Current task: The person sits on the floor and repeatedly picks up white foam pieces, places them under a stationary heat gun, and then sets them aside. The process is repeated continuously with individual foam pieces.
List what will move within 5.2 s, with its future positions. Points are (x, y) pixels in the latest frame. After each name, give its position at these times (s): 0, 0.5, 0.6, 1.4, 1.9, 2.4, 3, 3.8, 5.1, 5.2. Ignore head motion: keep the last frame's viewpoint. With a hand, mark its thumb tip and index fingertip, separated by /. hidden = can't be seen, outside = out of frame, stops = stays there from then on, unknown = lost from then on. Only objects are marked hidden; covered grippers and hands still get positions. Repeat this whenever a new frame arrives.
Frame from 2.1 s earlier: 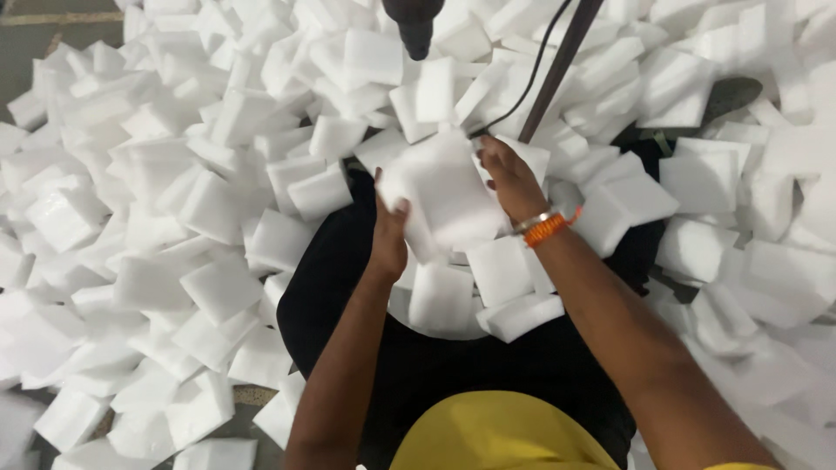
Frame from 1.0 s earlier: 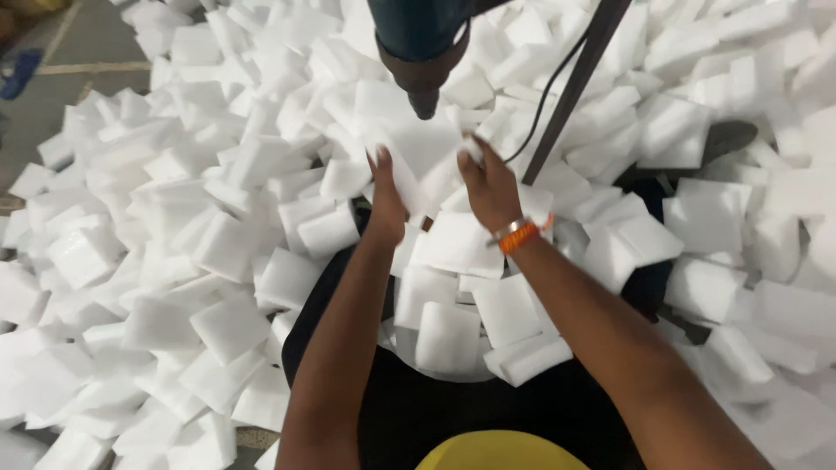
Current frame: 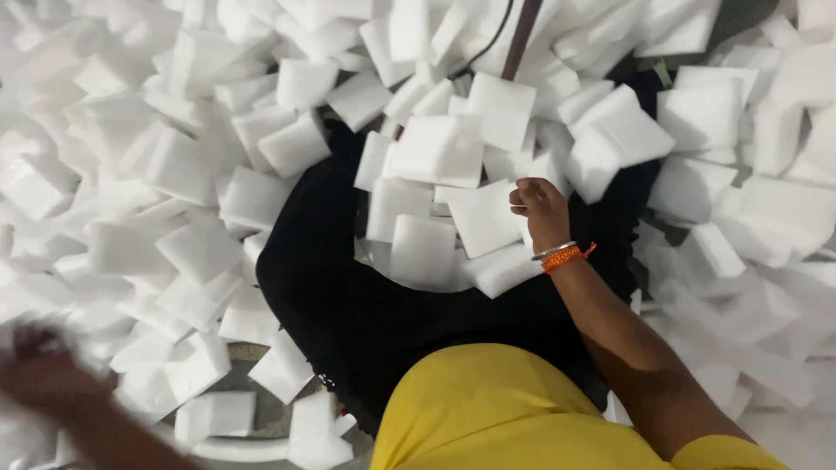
white foam square: (422, 251) (422, 251) (422, 251) (453, 254) (500, 249) (475, 263) (390, 126) outside (406, 146) (423, 154)
white foam square: (592, 163) (592, 163) (592, 163) (602, 135) (561, 154) (458, 171) (467, 105) outside (441, 111) (436, 120)
white foam square: (428, 148) (468, 135) (470, 139) (422, 165) stops
left hand: (135, 335)/(121, 329) (463, 196)/(444, 142) (458, 188)/(449, 143) (452, 235)/(435, 202) (458, 246)/(431, 208) (437, 194)/(426, 166) (403, 140)/(384, 125) (373, 13)/(365, 12) (383, 140)/(405, 156) (392, 148)/(413, 159)
right hand: (521, 183)/(517, 188) (539, 244)/(537, 238) (540, 246)/(539, 242) (591, 163)/(615, 141) (551, 220)/(541, 217) (497, 230)/(489, 216) (483, 113)/(496, 77) outside (486, 119)/(491, 72) (476, 144)/(485, 84)

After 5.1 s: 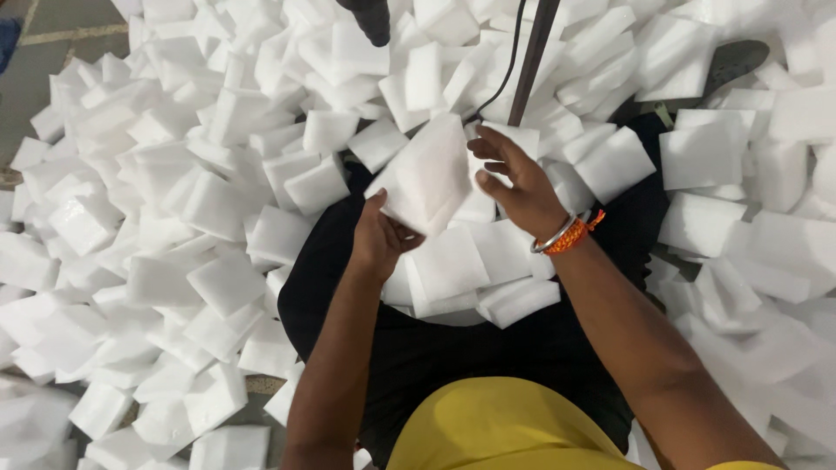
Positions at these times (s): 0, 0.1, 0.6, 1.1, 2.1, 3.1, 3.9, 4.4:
white foam square: (408, 193) (423, 202) (441, 201) (529, 234) (470, 271) (454, 149) (432, 68) (440, 155)
white foam square: (438, 163) (431, 174) (445, 176) (527, 212) (467, 247) (450, 122) (430, 44) (436, 134)
white foam square: (448, 264) (448, 264) (448, 264) (451, 265) (411, 266) (401, 139) (385, 64) (397, 156)
left hand: (381, 194)/(404, 205) (389, 200)/(412, 208) (396, 193)/(422, 204) (460, 284)/(413, 237) (396, 242)/(395, 217) (390, 129)/(396, 115) (360, 42)/(359, 15) (384, 148)/(384, 130)
right hand: (475, 175)/(480, 129) (467, 198)/(475, 140) (468, 211)/(477, 162) (541, 230)/(556, 191) (479, 265)/(493, 210) (472, 115)/(468, 91) (447, 33)/(455, 2) (452, 129)/(461, 97)

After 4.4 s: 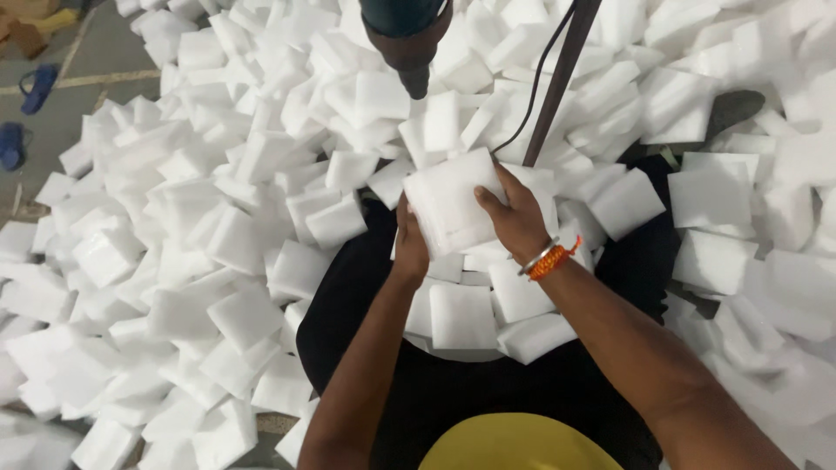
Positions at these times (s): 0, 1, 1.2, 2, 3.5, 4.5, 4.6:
white foam square: (462, 213) (472, 225) (474, 210) (461, 79) (461, 174) (438, 101) (436, 93)
white foam square: (460, 193) (475, 216) (478, 200) (465, 72) (471, 158) (450, 88) (451, 83)
white foam square: (423, 213) (428, 236) (432, 215) (417, 85) (439, 186) (414, 103) (409, 85)
left hand: (409, 203)/(409, 186) (428, 258)/(418, 215) (434, 234)/(420, 196) (399, 84)/(394, 67) (466, 210)/(407, 157) (385, 87)/(417, 104) (375, 68)/(418, 87)
right hand: (477, 191)/(486, 162) (501, 243)/(515, 197) (507, 225)/(519, 184) (492, 64)/(494, 30) (513, 137)/(501, 132) (469, 79)/(490, 44) (472, 80)/(484, 47)

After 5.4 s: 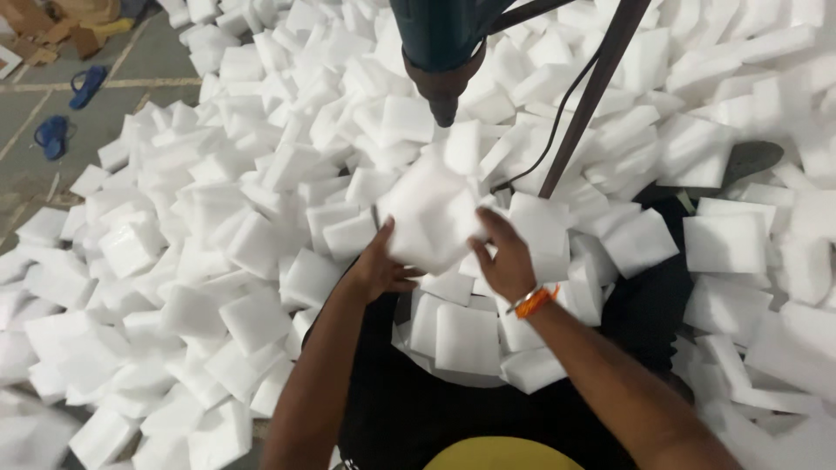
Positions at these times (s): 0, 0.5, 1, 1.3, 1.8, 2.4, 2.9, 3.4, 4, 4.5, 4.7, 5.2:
white foam square: (466, 339) (466, 339) (466, 339) (498, 349) (497, 360) (503, 362) (495, 358) (490, 366) (417, 304) (415, 298) (458, 318) (452, 298)
L-shaped white foam piece: (725, 300) (725, 300) (725, 300) (725, 300) (725, 300) (804, 330) (765, 301) (558, 345) (547, 348) (539, 300) (505, 309) (501, 288)
left hand: (390, 220)/(409, 238) (185, 403)/(171, 404) (430, 326)/(422, 293) (510, 373)/(500, 320) (503, 364)/(472, 330) (504, 360)/(476, 327) (495, 353)/(469, 323) (491, 360)/(469, 331) (403, 303)/(396, 297) (400, 290)/(426, 275) (435, 296)/(433, 272) (466, 309)/(449, 274)
right hand: (466, 238)/(474, 208) (441, 340)/(438, 311) (601, 350)/(604, 340) (615, 354)/(616, 344) (724, 306)/(738, 300) (762, 366)/(832, 338) (780, 337)/(794, 305) (586, 363)/(557, 359) (580, 358)/(590, 318) (572, 332)/(593, 278) (540, 332)/(554, 278) (526, 321)/(541, 266)

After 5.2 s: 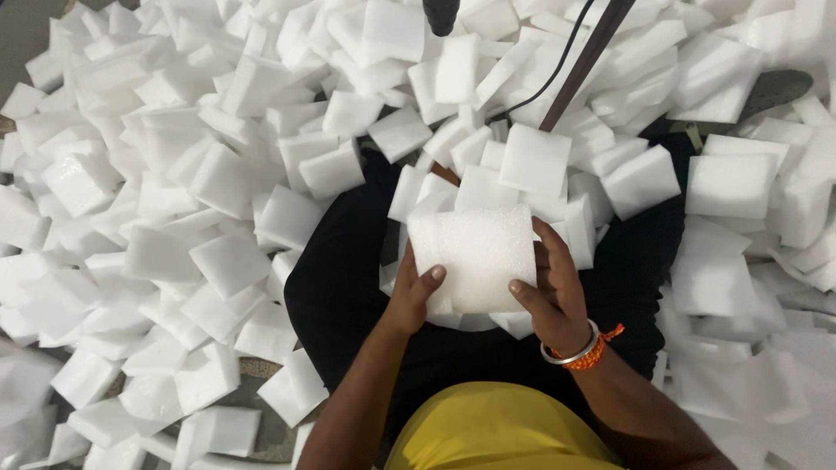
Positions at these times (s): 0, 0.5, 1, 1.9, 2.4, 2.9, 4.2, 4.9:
white foam square: (428, 261) (439, 195) (433, 71) (439, 111) (455, 242) (437, 184) (432, 24) (467, 214)
L-shaped white foam piece: (487, 260) (495, 184) (494, 43) (493, 94) (497, 241) (499, 180) (494, 0) (514, 213)
left hand: (445, 271)/(425, 226) (436, 187)/(438, 169) (414, 60)/(431, 48) (430, 104)/(422, 70) (457, 255)/(432, 203) (451, 205)/(426, 157) (406, 9)/(411, 1) (466, 224)/(447, 189)
right hand: (511, 283)/(530, 221) (523, 196)/(526, 158) (523, 35)/(517, 7) (513, 92)/(516, 62) (527, 214)/(518, 197) (530, 195)/(536, 150) (515, 3)/outside (536, 216)/(540, 186)

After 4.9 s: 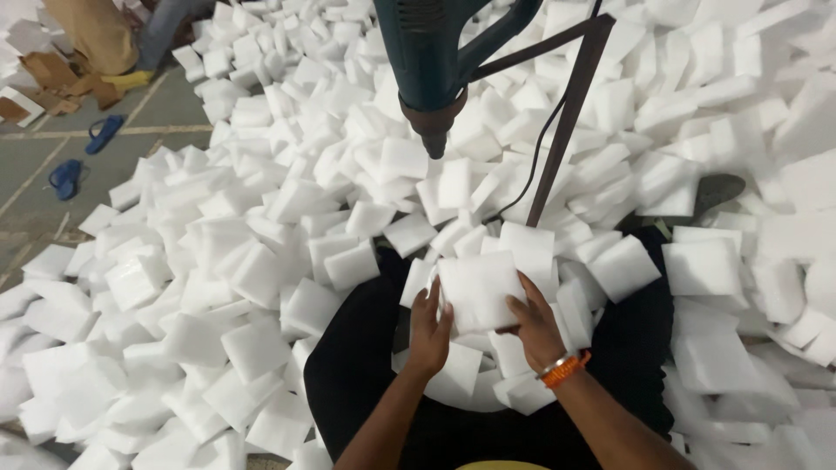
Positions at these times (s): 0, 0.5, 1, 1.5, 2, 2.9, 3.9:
white foam square: (451, 296) (456, 331) (453, 288) (441, 203) (424, 165) (404, 228) hidden
L-shaped white foam piece: (483, 291) (496, 321) (486, 285) (475, 197) (454, 157) (434, 224) hidden
white foam square: (512, 352) (512, 352) (512, 352) (512, 352) (512, 352) (512, 352) (504, 317)
left hand: (448, 303)/(435, 276) (491, 389)/(437, 299) (453, 282)/(436, 253) (441, 200)/(429, 182) (410, 141)/(426, 136) (414, 241)/(408, 243) (380, 331)/(365, 299)
right hand: (508, 297)/(513, 273) (531, 314)/(523, 300) (519, 260)/(519, 239) (488, 151)/(488, 151) (473, 115)/(486, 99) (458, 238)/(467, 208) (521, 315)/(529, 297)

